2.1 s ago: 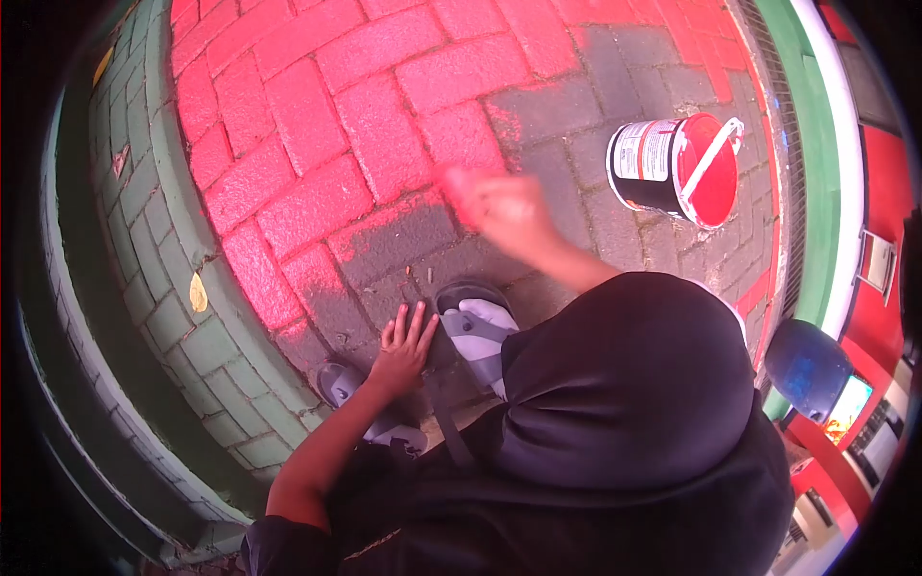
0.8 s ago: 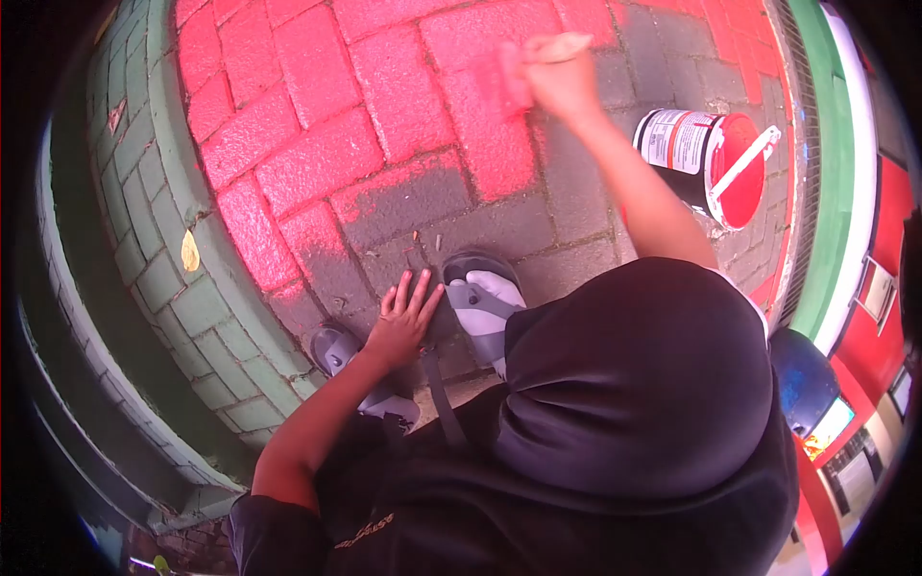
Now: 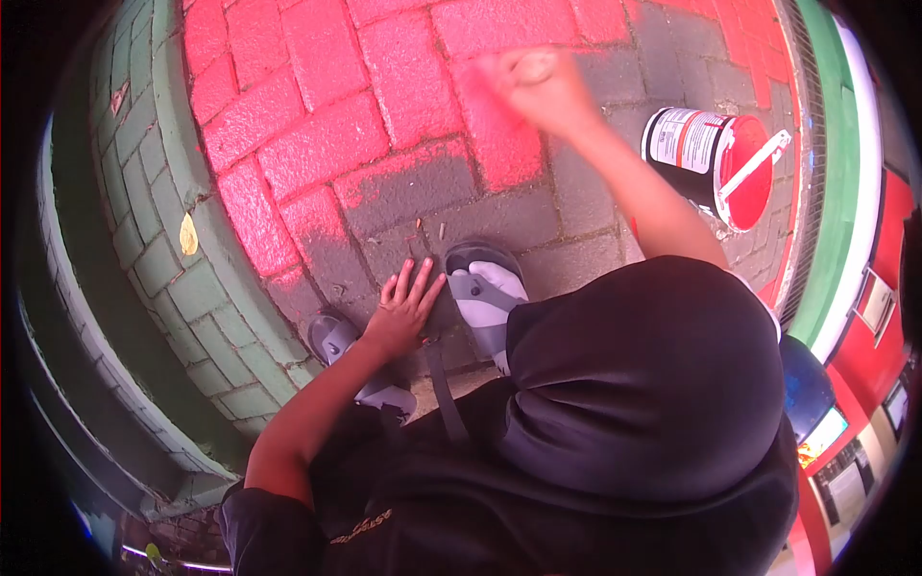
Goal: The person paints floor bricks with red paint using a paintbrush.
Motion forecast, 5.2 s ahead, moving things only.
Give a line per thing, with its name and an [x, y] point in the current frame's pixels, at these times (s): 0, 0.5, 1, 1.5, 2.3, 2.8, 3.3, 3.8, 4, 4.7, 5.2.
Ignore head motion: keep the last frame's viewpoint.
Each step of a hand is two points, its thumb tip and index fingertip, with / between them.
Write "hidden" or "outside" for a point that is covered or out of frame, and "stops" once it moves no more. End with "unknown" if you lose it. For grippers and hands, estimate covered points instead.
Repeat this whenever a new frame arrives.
wooden-handled paintbrush: [498, 75] [572, 142] [548, 142] [482, 177] [570, 135] [677, 144] [851, 256] [783, 215] [764, 189] [874, 292] [841, 229]
left hand: [426, 341]/[440, 277] [430, 349]/[440, 277] [430, 345]/[441, 276] [430, 344]/[441, 277] [432, 348]/[442, 277] [434, 312]/[428, 279] [649, 146]/[645, 117] [820, 191]/[790, 148] [734, 98]/[703, 74] outside unknown
right hand: [497, 67]/[505, 78] [554, 149]/[555, 154] [537, 149]/[541, 164] [473, 201]/[477, 197] [539, 152]/[543, 163] [670, 138]/[685, 168] [852, 253]/[848, 278] [784, 214]/[789, 226] [762, 185]/[768, 194] [878, 295]/[883, 292] [852, 235]/[856, 241]

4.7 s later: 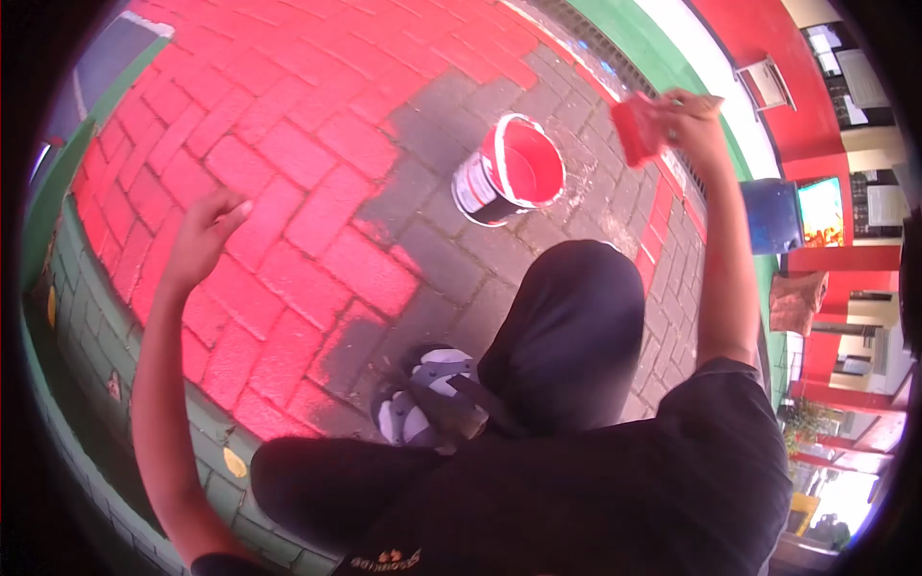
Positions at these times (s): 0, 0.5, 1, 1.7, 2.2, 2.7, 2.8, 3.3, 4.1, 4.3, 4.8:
wooden-handled paintbrush: [655, 122] [604, 118] [522, 152] [605, 130] [656, 117] [640, 130] [639, 130] [637, 122] [648, 84] [625, 34] [480, 52]
bucket of red paint with white handle: [509, 171] [509, 171] [511, 182] [551, 140] [624, 128] [615, 126] [615, 126] [611, 120] [599, 118] stops
left hand: [248, 213]/[247, 214] [293, 98]/[288, 106] [510, 125]/[494, 130] [612, 101]/[605, 118] [653, 104]/[652, 112] [640, 111]/[637, 119] [638, 110]/[635, 118] [632, 106]/[626, 102] [354, 103]/[339, 120] [342, 275]/[336, 283] [437, 376]/[438, 381]
right hand: [659, 119]/[664, 110] [615, 111]/[624, 108] [532, 161]/[532, 158] [599, 132]/[603, 130] [653, 116]/[652, 114] [639, 125]/[637, 123] [638, 124]/[637, 122] [640, 119]/[640, 118] [659, 83]/[649, 75] [638, 32]/[628, 26] [487, 35]/[485, 35]

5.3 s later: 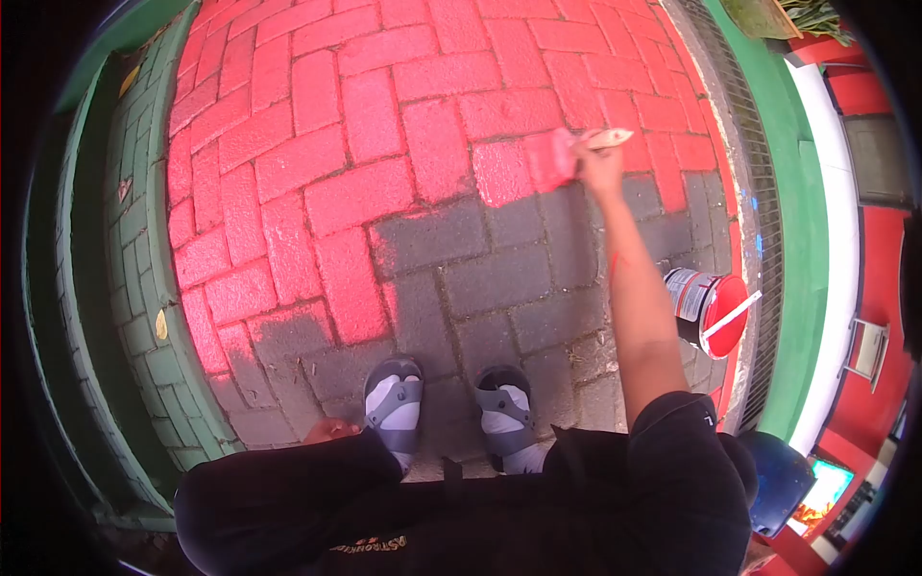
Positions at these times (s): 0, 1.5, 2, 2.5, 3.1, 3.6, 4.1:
wooden-handled paintbrush: [568, 151] [632, 137] [609, 117] [639, 136] [585, 140] [561, 149] [561, 158]
left hand: [353, 430]/[355, 441] [323, 437]/[331, 445] [328, 431]/[331, 434] [329, 425]/[329, 429] [346, 410]/[345, 403] [297, 382]/[304, 361] [512, 350]/[460, 271]
right hand: [576, 138]/[583, 140] [623, 127]/[625, 139] [601, 115]/[603, 129] [630, 126]/[628, 135] [586, 137]/[593, 143] [565, 143]/[567, 150] [555, 152]/[556, 156]

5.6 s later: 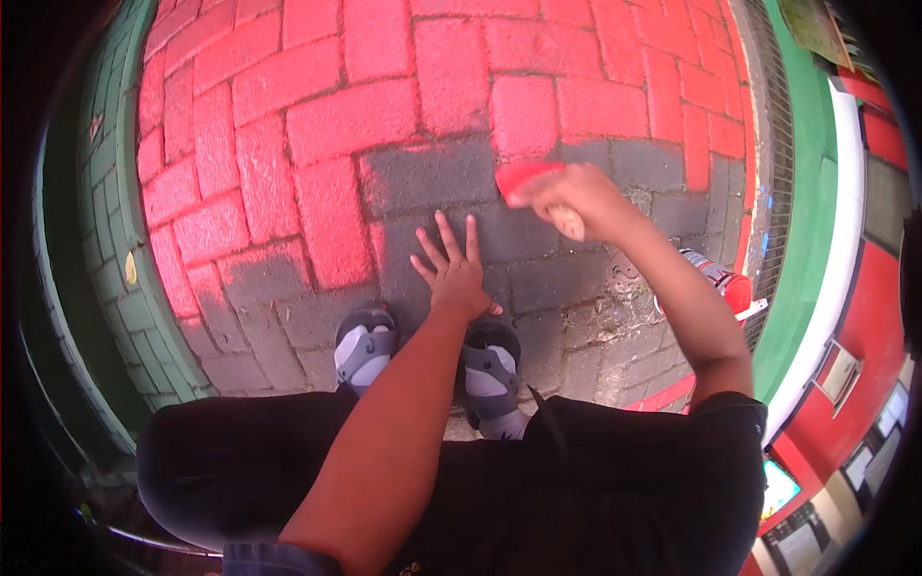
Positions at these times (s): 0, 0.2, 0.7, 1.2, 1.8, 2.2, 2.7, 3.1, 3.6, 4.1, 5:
wooden-handled paintbrush: [536, 192] [519, 160] [524, 206] [543, 178] [467, 193] [486, 57] [570, 67] [537, 168] [540, 193] [498, 180] [648, 173]
right hand: [546, 206]/[559, 202] [534, 162]/[546, 163] [538, 213]/[544, 213] [536, 186]/[540, 191] [472, 195]/[479, 195] [486, 79]/[485, 81] [566, 95]/[569, 99] [545, 172]/[561, 176] [547, 208]/[561, 211] [511, 180]/[510, 186] [639, 156]/[633, 167]

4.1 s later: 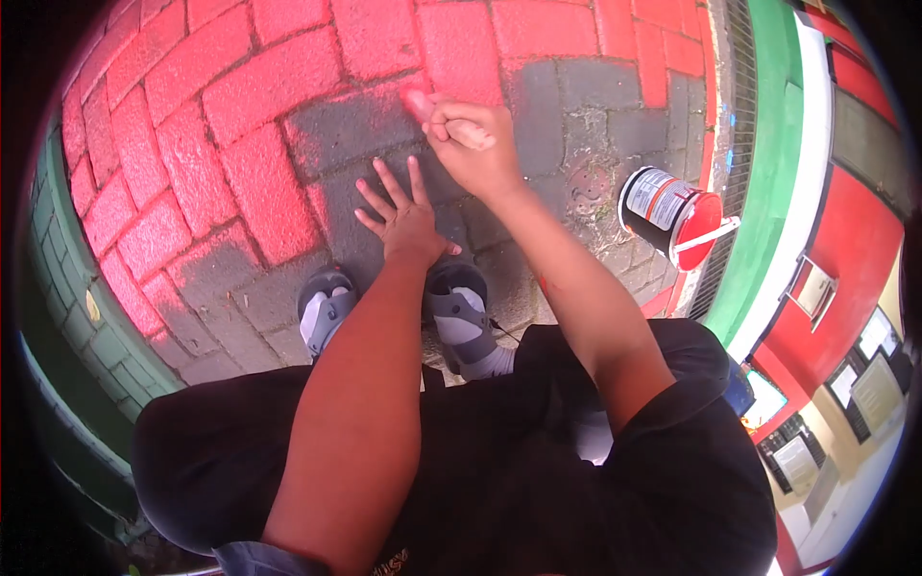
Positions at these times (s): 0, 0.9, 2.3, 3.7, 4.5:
wooden-handled paintbrush: [434, 115] [603, 91] [465, 162] [567, 79] [701, 235]
right hand: [448, 113]/[449, 119] [591, 74]/[584, 86] [472, 160]/[483, 166] [571, 75]/[582, 92] [699, 228]/[701, 234]

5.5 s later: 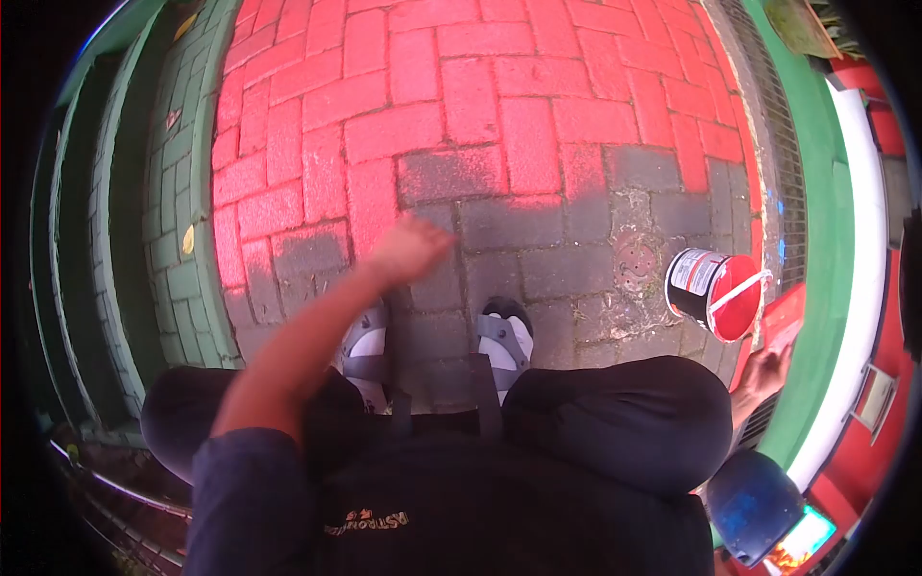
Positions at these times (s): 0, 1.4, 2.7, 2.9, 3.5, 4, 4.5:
wooden-handled paintbrush: [772, 337] [529, 208] [568, 148] [387, 181] [371, 180] [372, 178] [415, 161]
left hand: [429, 253]/[443, 231] [317, 322]/[321, 307] [316, 322]/[317, 305] [315, 322]/[316, 305] [314, 320]/[316, 306] [333, 276]/[332, 263] [334, 276]/[333, 262]
right hand: [786, 350]/[789, 330] [518, 212]/[514, 221] [563, 142]/[564, 154] [382, 194]/[378, 187] [375, 175]/[377, 179] [361, 183]/[369, 187] [420, 175]/[413, 176]

